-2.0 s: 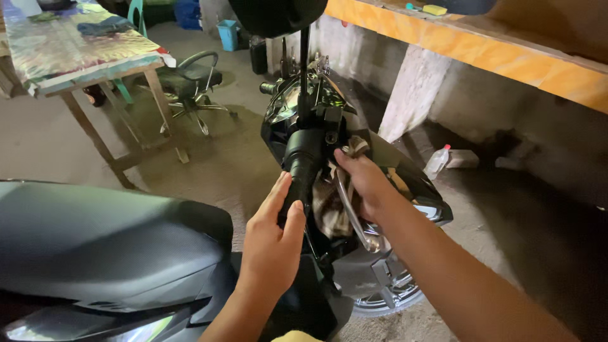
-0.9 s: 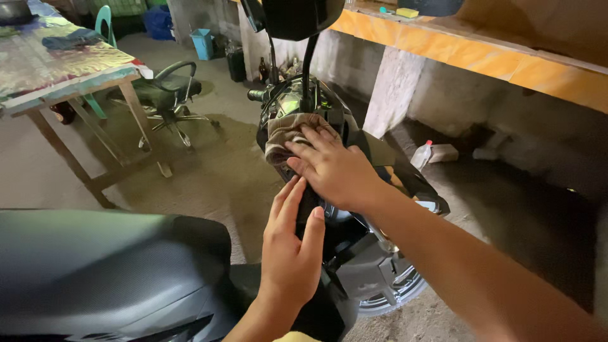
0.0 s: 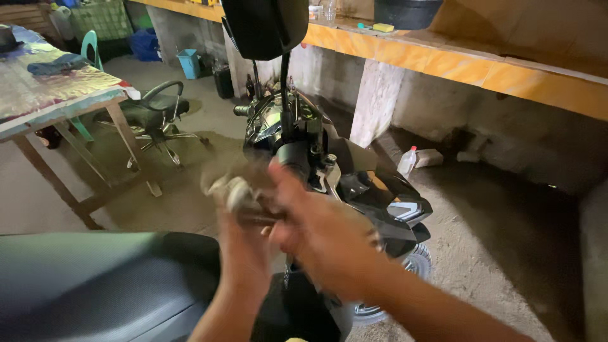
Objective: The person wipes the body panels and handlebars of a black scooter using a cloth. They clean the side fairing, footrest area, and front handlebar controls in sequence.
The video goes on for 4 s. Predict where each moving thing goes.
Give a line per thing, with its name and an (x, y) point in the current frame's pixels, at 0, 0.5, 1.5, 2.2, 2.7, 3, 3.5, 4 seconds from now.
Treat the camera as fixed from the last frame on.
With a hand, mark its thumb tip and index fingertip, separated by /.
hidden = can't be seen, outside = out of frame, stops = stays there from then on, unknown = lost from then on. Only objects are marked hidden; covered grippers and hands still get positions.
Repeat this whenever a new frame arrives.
brown plaid cloth: (242, 190) (269, 200) (293, 175) (284, 161) (304, 175) (334, 140) (324, 163) (327, 224)
left hand: (228, 195)/(252, 179) (232, 175)/(243, 173) (281, 124)/(295, 133) (302, 163)/(273, 135) (306, 163)/(288, 138) (315, 173)/(300, 148) (319, 184)/(277, 159) (299, 187)/(282, 175)
right hand: (279, 218)/(280, 168) (315, 232)/(312, 187) (306, 140)/(292, 133) (282, 191)/(263, 166) (293, 205)/(283, 191) (313, 186)/(311, 154) (326, 178)/(331, 152) (341, 201)/(329, 214)

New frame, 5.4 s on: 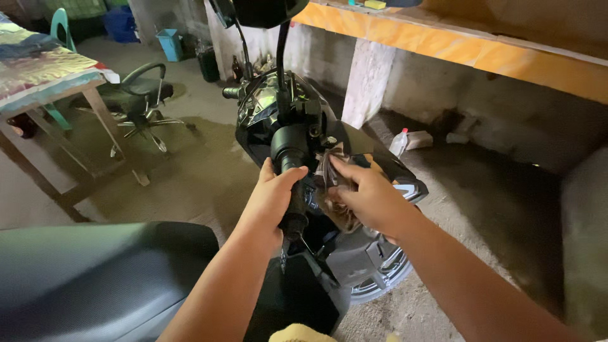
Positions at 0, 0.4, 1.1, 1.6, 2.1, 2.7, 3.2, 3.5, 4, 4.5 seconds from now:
brown plaid cloth: (334, 190) (358, 201) (274, 165) (268, 151) (264, 160) (300, 112) (325, 188) (317, 184) (356, 202) (328, 172)
left hand: (303, 170)/(281, 157) (300, 170)/(279, 158) (270, 185)/(295, 179) (276, 174)/(302, 179) (297, 178)/(300, 189) (303, 182)/(307, 186) (298, 183)/(303, 186) (298, 181)/(302, 184) (296, 180)/(300, 184) (297, 178)/(304, 181)
right hand: (335, 193)/(333, 162) (364, 214)/(357, 194) (269, 191)/(257, 168) (274, 154)/(266, 143) (284, 157)/(273, 139) (299, 129)/(294, 100) (331, 211)/(316, 175) (326, 205)/(322, 163) (361, 208)/(346, 195) (330, 152)/(326, 140)

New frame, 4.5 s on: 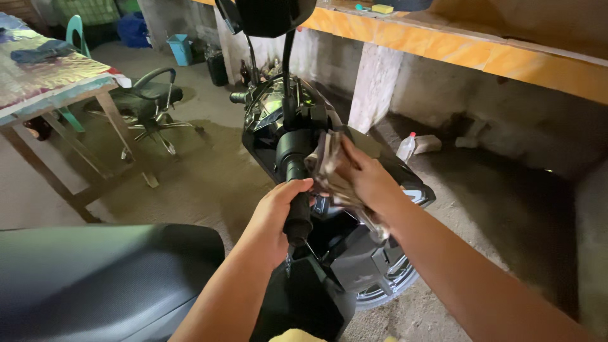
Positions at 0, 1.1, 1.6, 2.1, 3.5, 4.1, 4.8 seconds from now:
brown plaid cloth: (334, 176) (353, 171) (340, 183) (346, 189) (357, 214) (354, 213) (402, 164)
right hand: (337, 155)/(332, 144) (362, 150)/(357, 149) (339, 158)/(335, 155) (356, 162)/(342, 171) (362, 197)/(356, 205) (354, 188)/(347, 209) (397, 184)/(396, 176)

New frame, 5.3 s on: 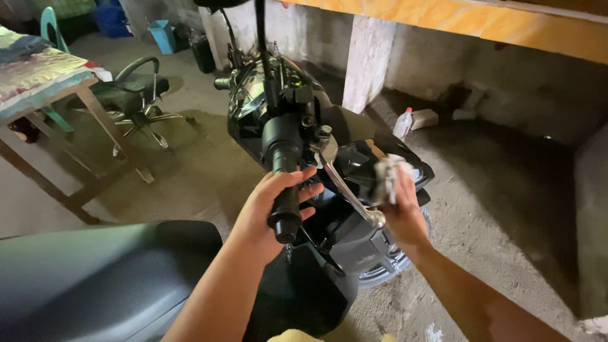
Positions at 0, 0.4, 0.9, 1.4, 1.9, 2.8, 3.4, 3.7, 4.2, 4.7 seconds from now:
brown plaid cloth: (390, 178) (358, 177) (359, 182) (351, 179) (377, 216) (385, 222) (368, 229) (387, 232) (364, 251) (372, 225)
left hand: (292, 175)/(300, 167) (284, 175)/(294, 167) (254, 184)/(283, 181) (338, 185)/(332, 178) (336, 183)/(328, 173) (339, 184)/(332, 173) (321, 202)/(334, 196) (379, 234)/(376, 222) (367, 217)/(363, 191) (365, 213)/(362, 194)
right hand: (380, 207)/(387, 169) (352, 217)/(353, 181) (371, 221)/(340, 198) (335, 221)/(329, 196) (362, 235)/(377, 210) (377, 221)/(387, 221) (352, 241)/(372, 220) (374, 238)/(373, 235) (342, 251)/(356, 238) (355, 249)/(360, 230)

